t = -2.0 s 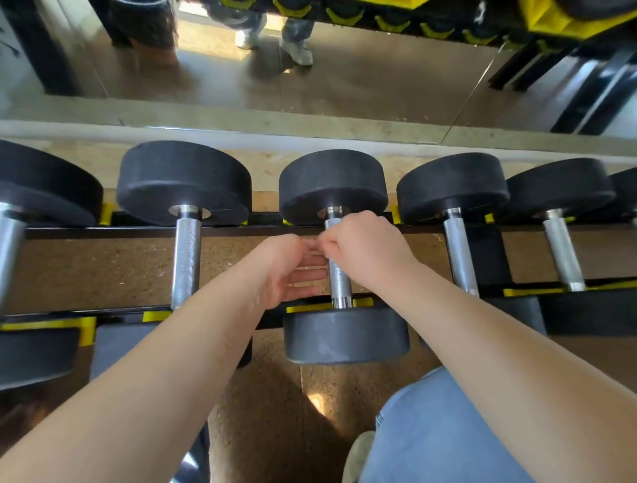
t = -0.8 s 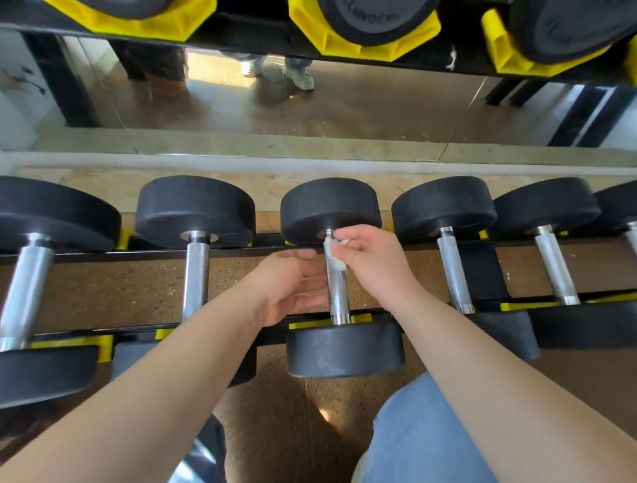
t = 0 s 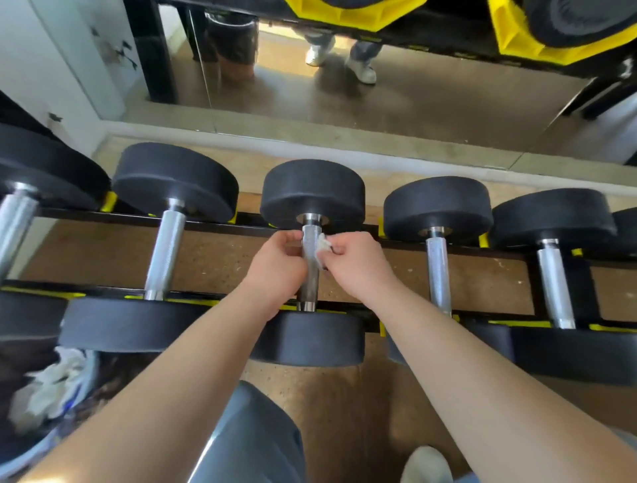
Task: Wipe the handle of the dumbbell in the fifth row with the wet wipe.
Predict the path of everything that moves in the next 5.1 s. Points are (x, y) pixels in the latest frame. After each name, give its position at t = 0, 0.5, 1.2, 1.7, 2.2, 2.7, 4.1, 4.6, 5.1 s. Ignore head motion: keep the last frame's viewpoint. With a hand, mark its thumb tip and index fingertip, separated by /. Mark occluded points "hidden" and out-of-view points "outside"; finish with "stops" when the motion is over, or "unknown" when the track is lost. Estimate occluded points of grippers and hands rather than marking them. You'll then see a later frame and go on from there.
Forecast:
white wet wipe: (322, 248) (323, 248) (318, 259) (324, 248) (325, 231) (310, 230) (299, 233) (307, 248) (298, 253)
left hand: (308, 261)/(308, 237) (297, 271)/(309, 239) (293, 268)/(306, 237) (299, 271)/(307, 238) (278, 268)/(304, 238) (279, 264)/(304, 237) (309, 232)/(304, 227) (315, 232)/(312, 236) (305, 238)/(298, 238)
right hand: (321, 251)/(315, 261) (322, 255)/(309, 251) (312, 255)/(314, 261) (323, 258)/(313, 247) (320, 238)/(315, 228) (310, 225)/(303, 220) (316, 250)/(318, 234) (325, 263)/(310, 247) (317, 254)/(317, 240)

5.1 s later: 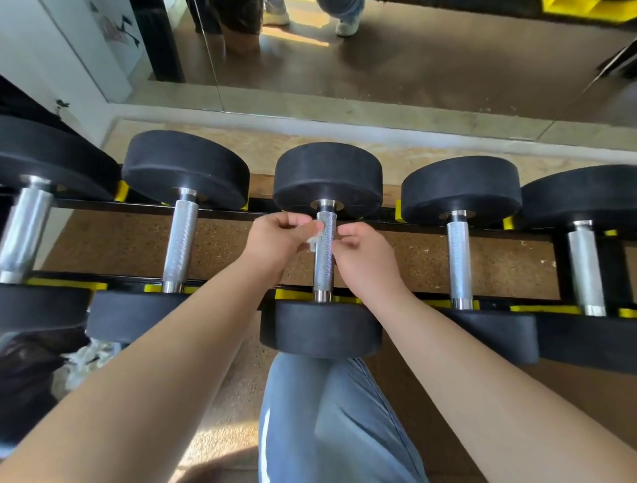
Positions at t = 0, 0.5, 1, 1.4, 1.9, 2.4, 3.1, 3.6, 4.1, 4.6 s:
white wet wipe: (314, 241) (311, 248) (312, 241) (311, 244) (338, 228) (342, 227) (343, 283) (340, 250) (335, 248) (330, 218)
left hand: (320, 226)/(314, 225) (310, 242)/(318, 242) (317, 240)/(328, 239) (313, 244)/(333, 231) (319, 236)/(326, 232) (307, 247)/(323, 233) (291, 244)/(304, 230) (292, 241)/(302, 229) (297, 247)/(312, 235) (296, 253)/(314, 246)
right hand: (333, 242)/(333, 227) (329, 240)/(333, 226) (332, 239)/(337, 226) (332, 238)/(344, 225) (338, 258)/(326, 241) (338, 217)/(334, 219) (339, 283)/(319, 274) (338, 250)/(328, 247) (331, 234)/(324, 220) (330, 220)/(324, 210)

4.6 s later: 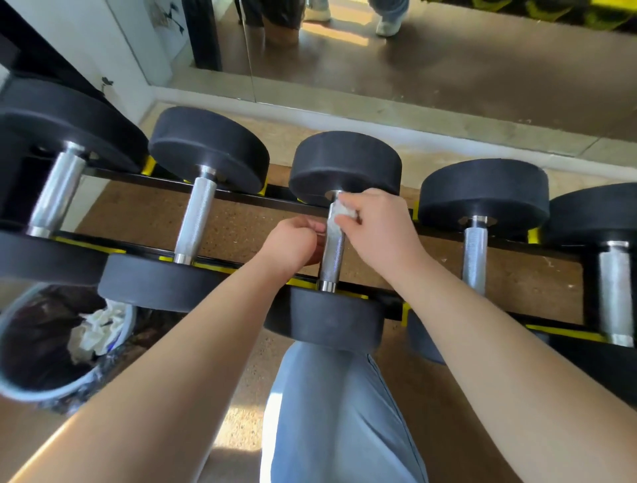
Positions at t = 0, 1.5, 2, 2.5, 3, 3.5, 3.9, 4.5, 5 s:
white wet wipe: (343, 210) (347, 282) (332, 259) (332, 248) (332, 219) (325, 220) (308, 242) (201, 207) (194, 234)
left hand: (306, 242)/(324, 236) (309, 230)/(325, 227) (312, 238)/(327, 221) (313, 235)/(327, 225) (321, 215)/(329, 207) (325, 238)/(338, 233) (300, 241)/(304, 239) (168, 203)/(177, 185) (180, 237)/(195, 203)
right hand: (343, 211)/(338, 201) (347, 279)/(334, 277) (319, 259)/(320, 258) (318, 248)/(318, 246) (352, 231)/(340, 205) (343, 231)/(345, 224) (332, 225)/(318, 211) (203, 188)/(206, 181) (190, 239)/(194, 240)

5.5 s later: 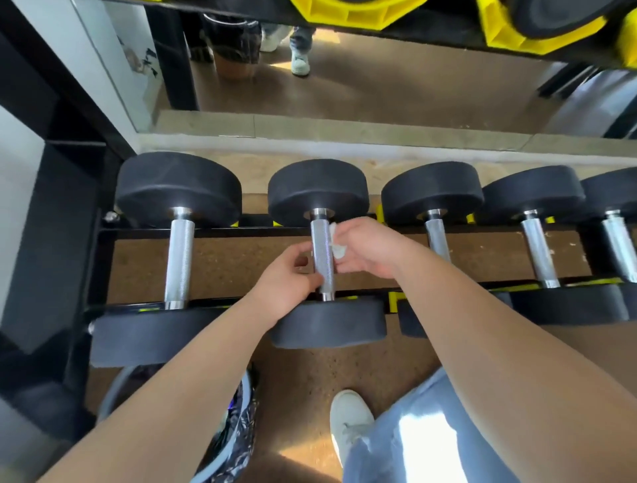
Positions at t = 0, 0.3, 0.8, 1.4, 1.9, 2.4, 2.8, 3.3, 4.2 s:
white wet wipe: (337, 245) (336, 260) (334, 263) (334, 236) (328, 235) (316, 230) (322, 281) (330, 260) (308, 234)
left hand: (323, 275)/(317, 241) (317, 272)/(316, 246) (315, 280)/(316, 263) (304, 265)/(325, 239) (308, 241)/(312, 227) (304, 242)/(309, 230) (306, 251)/(311, 242) (320, 256)/(318, 244) (307, 246)/(327, 240)
right hand: (333, 241)/(320, 242) (332, 261)/(313, 248) (339, 268)/(319, 253) (331, 241)/(325, 228) (327, 230)/(327, 227) (322, 218)/(312, 216) (320, 262)/(312, 274) (326, 244)/(324, 237) (349, 234)/(333, 236)

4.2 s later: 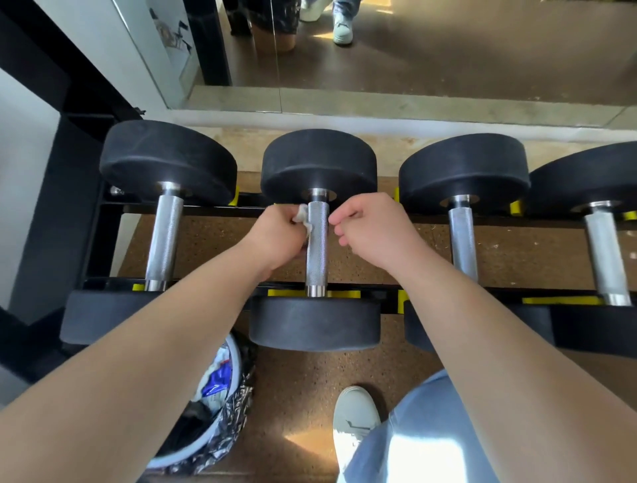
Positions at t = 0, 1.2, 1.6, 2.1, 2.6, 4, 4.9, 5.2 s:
white wet wipe: (303, 217) (308, 271) (324, 230) (330, 238) (315, 215) (335, 230) (309, 261) (313, 259)
left hand: (302, 231)/(324, 225) (303, 274)/(322, 279) (327, 247)/(325, 244) (330, 216)/(335, 214) (305, 229)/(312, 230) (287, 254)/(309, 246) (319, 286)/(321, 274) (322, 293)/(311, 280)
right hand: (348, 219)/(326, 221) (359, 223)/(338, 220) (350, 218)/(331, 224) (327, 222)/(318, 202) (332, 224)/(329, 225) (331, 253)/(317, 237) (337, 242)/(317, 236) (338, 246)/(321, 242)

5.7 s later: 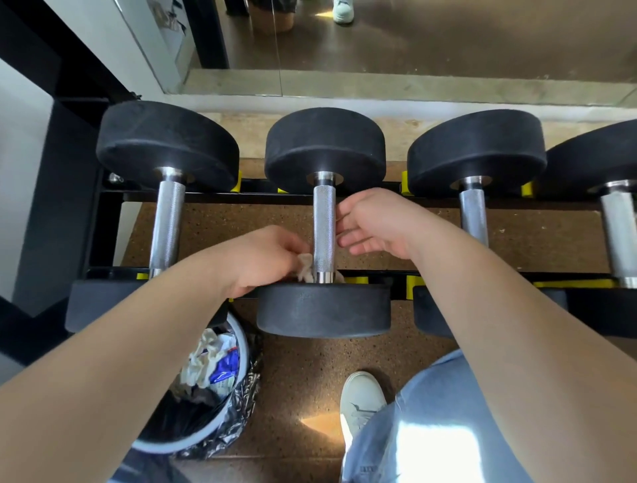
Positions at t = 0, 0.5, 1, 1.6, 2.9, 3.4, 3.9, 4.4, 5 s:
white wet wipe: (307, 267) (307, 262) (324, 260) (329, 265) (310, 224) (291, 229) (201, 208) (186, 245) (190, 215)
left hand: (297, 270)/(316, 269) (309, 260)/(327, 250) (330, 259)/(331, 251) (335, 275)/(331, 265) (312, 231)/(332, 219) (287, 212)/(275, 209) (176, 195)/(179, 204) (150, 219)/(157, 201) (154, 223)/(154, 207)
right hand: (345, 217)/(334, 217) (344, 207)/(331, 204) (339, 221)/(322, 218) (343, 214)/(329, 206) (347, 206)/(331, 201) (294, 204)/(286, 207) (181, 215)/(174, 198) (186, 256)/(184, 257) (183, 227)/(173, 217)

